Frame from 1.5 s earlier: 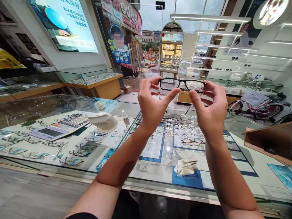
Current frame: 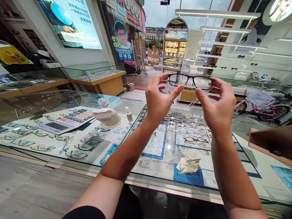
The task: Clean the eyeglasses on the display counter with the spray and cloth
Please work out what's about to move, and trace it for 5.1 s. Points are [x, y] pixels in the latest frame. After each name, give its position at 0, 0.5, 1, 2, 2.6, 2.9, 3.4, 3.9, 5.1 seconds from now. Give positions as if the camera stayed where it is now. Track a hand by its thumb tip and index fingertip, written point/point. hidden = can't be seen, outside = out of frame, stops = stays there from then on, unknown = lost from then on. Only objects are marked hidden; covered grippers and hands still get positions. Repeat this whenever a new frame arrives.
black-framed eyeglasses: [190, 81] [190, 82] [190, 83] [189, 84] [190, 84] [190, 84] [192, 91] [192, 99] [193, 89]
left hand: [184, 87]/[171, 74] [186, 90]/[171, 74] [188, 92]/[171, 75] [188, 92]/[171, 75] [186, 92]/[171, 76] [185, 91]/[170, 76] [189, 96]/[178, 77] [188, 104]/[187, 82] [175, 86]/[182, 92]
right hand: [197, 92]/[209, 77] [195, 92]/[208, 77] [196, 93]/[207, 78] [194, 94]/[201, 81] [196, 93]/[208, 79] [195, 93]/[208, 80] [203, 91]/[207, 79] [195, 99]/[194, 101] [195, 92]/[196, 92]

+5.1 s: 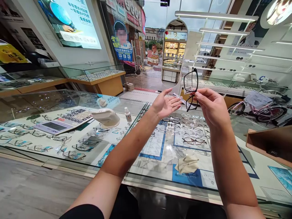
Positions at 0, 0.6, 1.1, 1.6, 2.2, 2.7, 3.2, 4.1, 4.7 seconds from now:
black-framed eyeglasses: [191, 91] [186, 95] [187, 95] [180, 97] [178, 128] [175, 129] [174, 123] [150, 130] [166, 123]
left hand: [174, 87]/[181, 93] [171, 79]/[181, 81] [184, 94]/[180, 98] [182, 97]/[179, 100] [173, 128]/[172, 128] [169, 135]/[170, 134] [168, 137]/[170, 135] [146, 135]/[146, 133] [165, 129]/[160, 128]
right hand: [194, 94]/[194, 93] [188, 96]/[189, 97] [189, 95]/[189, 96] [180, 102]/[179, 99] [197, 104]/[201, 101] [194, 106]/[199, 105] [194, 107]/[196, 105] [156, 162]/[175, 171] [180, 148]/[186, 152]

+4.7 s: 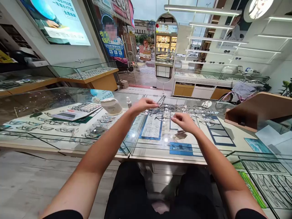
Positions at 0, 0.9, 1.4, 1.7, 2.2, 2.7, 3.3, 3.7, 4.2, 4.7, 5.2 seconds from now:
black-framed eyeglasses: [160, 103] [173, 104] [173, 103] [173, 103] [174, 103] [177, 104] [176, 104] [170, 103] [171, 103] [173, 103] [174, 106]
left hand: [160, 107]/[156, 108] [173, 105]/[172, 105] [173, 105]/[172, 106] [170, 101]/[169, 105] [173, 103]/[172, 106] [175, 106]/[174, 109] [172, 104]/[172, 106] [165, 98]/[164, 100] [166, 98]/[166, 99] [173, 105]/[173, 106] [174, 106]/[175, 107]
right hand: [171, 119]/[175, 123] [173, 106]/[174, 108] [174, 106]/[175, 108] [182, 102]/[182, 104] [177, 103]/[180, 103] [176, 107]/[179, 100] [176, 105]/[179, 99] [179, 105]/[182, 105] [177, 106]/[180, 105] [171, 109]/[171, 105] [172, 108]/[172, 107]

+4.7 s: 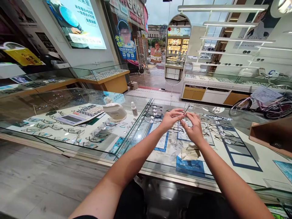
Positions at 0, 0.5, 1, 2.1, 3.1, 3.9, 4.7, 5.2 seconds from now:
black-framed eyeglasses: [185, 114] [186, 117] [185, 117] [193, 113] [185, 117] [190, 114] [193, 113] [193, 112]
small clear spray bottle: [134, 109] [134, 109] hidden [165, 102] [176, 116] [177, 120] [167, 107] [134, 106]
left hand: [185, 117]/[184, 116] [186, 118]/[186, 118] [142, 100]/[132, 94] [173, 104]/[168, 98] [180, 109]/[178, 119] [182, 112]/[180, 121] [172, 104]/[170, 109] [137, 106]/[135, 105]
right hand: [181, 120]/[182, 115] [183, 119]/[183, 117] [187, 117]/[185, 115] [196, 112]/[192, 111] [185, 118]/[182, 122] [189, 116]/[185, 118] [193, 113]/[189, 115] [195, 114]/[190, 115]

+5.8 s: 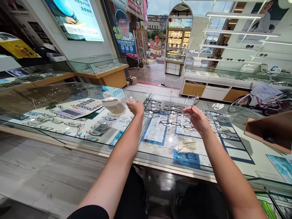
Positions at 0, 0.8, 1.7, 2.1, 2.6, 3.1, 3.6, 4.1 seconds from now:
black-framed eyeglasses: [191, 107] [198, 104] [196, 105] [187, 108] [183, 110] [181, 110] stops
beige cleaning cloth: [187, 144] [187, 144] [176, 113] [176, 107] [179, 109] stops
left hand: [136, 102]/[130, 101] [195, 147]/[189, 139] [176, 106]/[174, 108] [176, 101]/[174, 102] [178, 101]/[175, 107] [180, 108]/[180, 107] [181, 110]/[180, 110] [180, 111]/[181, 108]
right hand: [192, 108]/[187, 110] [200, 104]/[196, 105] [198, 105]/[193, 107] [187, 110]/[183, 112] [182, 114]/[179, 115] [181, 115]/[178, 117] [180, 116]/[177, 120] [180, 116]/[177, 119]

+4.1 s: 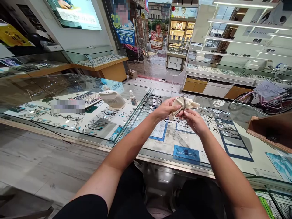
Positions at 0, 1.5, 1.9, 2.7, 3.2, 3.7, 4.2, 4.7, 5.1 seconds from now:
black-framed eyeglasses: [183, 108] [182, 106] [182, 110] [185, 106] [186, 107] [187, 107] [189, 107] [184, 106] [179, 114]
beige cleaning cloth: [184, 105] [174, 108] [175, 120] [180, 114] [182, 115] [182, 114] [184, 118] [178, 108] [180, 108]
left hand: [184, 107]/[184, 104] [173, 97]/[179, 104] [177, 108]/[174, 117] [187, 112]/[186, 111] [187, 114]/[187, 113] [188, 112]/[187, 111] [189, 112]/[186, 116] [180, 100]/[181, 104] [182, 105]/[182, 108]
right hand: [183, 112]/[179, 115] [191, 109]/[186, 112] [191, 119]/[192, 121] [186, 103]/[185, 107] [186, 107]/[184, 108] [187, 106]/[184, 107] [191, 104]/[188, 105] [187, 107]/[185, 110] [182, 111]/[180, 115]

